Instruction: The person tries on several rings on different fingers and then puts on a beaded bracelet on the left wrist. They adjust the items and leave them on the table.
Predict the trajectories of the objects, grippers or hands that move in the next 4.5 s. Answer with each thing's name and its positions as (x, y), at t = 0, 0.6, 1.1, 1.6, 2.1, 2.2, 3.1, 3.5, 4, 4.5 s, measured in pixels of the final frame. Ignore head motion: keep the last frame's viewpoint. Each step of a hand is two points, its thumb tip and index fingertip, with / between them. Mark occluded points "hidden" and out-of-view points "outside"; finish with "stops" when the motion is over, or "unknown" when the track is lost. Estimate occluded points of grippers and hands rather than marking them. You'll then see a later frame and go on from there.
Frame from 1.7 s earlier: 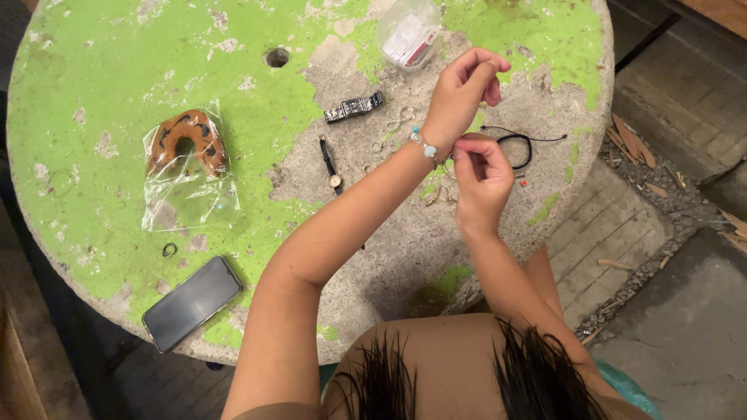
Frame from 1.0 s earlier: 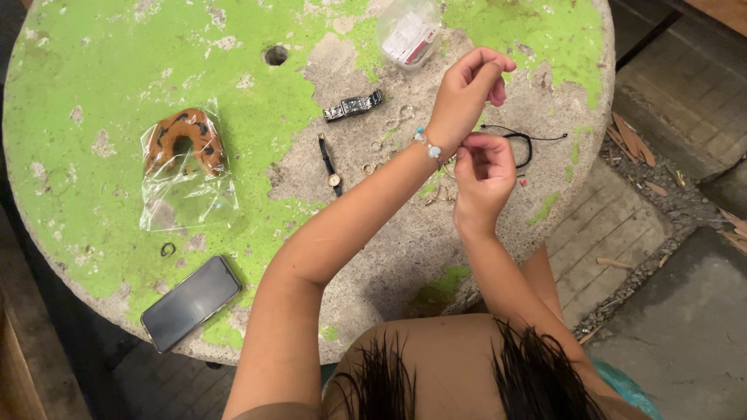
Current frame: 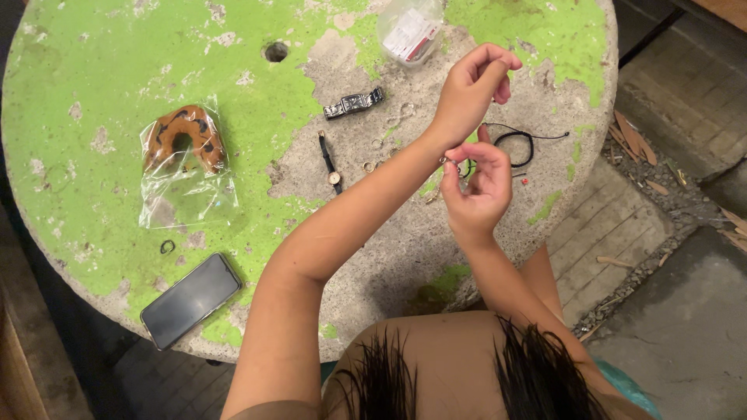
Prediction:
blue and white beaded bracelet: (445, 159) (447, 183) (438, 172) (448, 181) (433, 149) (433, 148) (424, 132) stops
left hand: (506, 63)/(516, 67) (505, 125)/(499, 135) (507, 209)/(507, 200) (558, 220)/(556, 203) (557, 101)/(534, 110) (549, 84)/(524, 98) (518, 41)/(516, 15) (511, 32)/(503, 1) (507, 38)/(504, 7) (499, 41)/(496, 12)
right hand: (446, 163)/(467, 147) (446, 142)/(462, 121) (417, 103)/(416, 83) (438, 128)/(432, 109) (450, 112)/(433, 109) (447, 120)/(431, 111) (446, 144)/(461, 119) (442, 151)/(464, 128) (441, 157)/(465, 131) (435, 155)/(462, 128)

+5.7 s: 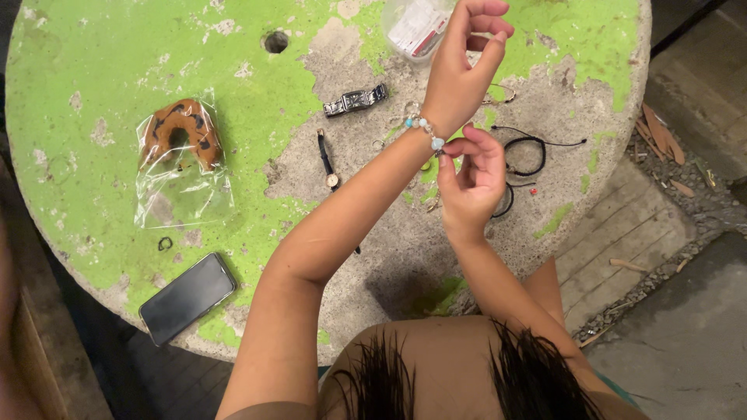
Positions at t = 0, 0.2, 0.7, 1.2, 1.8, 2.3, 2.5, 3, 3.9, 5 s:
blue and white beaded bracelet: (427, 129) (429, 131) (425, 131) (425, 129) (425, 130) (428, 130) (427, 130) (426, 129) (432, 136) (429, 156)
left hand: (503, 37)/(501, 10) (500, 35)/(496, 10) (490, 30)/(484, 16) (489, 31)/(482, 14) (481, 27)/(472, 17) (480, 30)/(472, 17) (479, 32)/(471, 17) (475, 35)/(464, 17) (498, 56)/(518, 32) (485, 163)/(490, 155)
right hand: (440, 158)/(468, 132) (441, 156)/(469, 132) (444, 151)/(472, 127) (440, 156)/(470, 129) (437, 158)/(468, 127) (439, 153)/(469, 119) (436, 153)/(469, 119) (436, 156)/(467, 121) (444, 166)/(469, 141) (511, 201)/(528, 183)

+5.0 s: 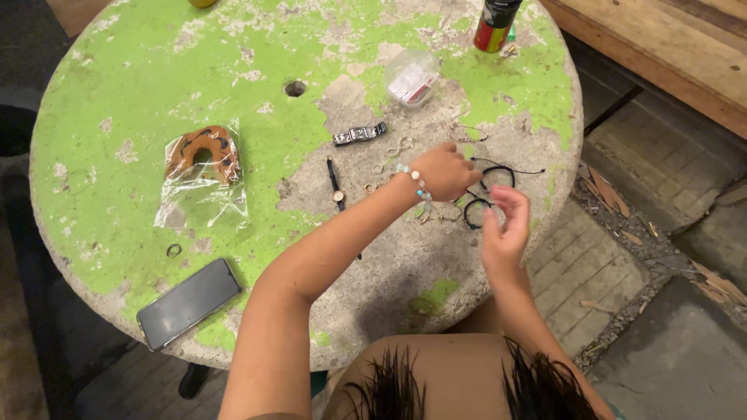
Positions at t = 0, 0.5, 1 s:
blue and white beaded bracelet: (417, 183) (406, 193) (416, 145)
left hand: (463, 188)/(466, 182) (458, 178)/(455, 174) (423, 129)/(433, 137)
right hand: (486, 208)/(497, 191) (416, 205)/(420, 198) (445, 135)/(449, 133)

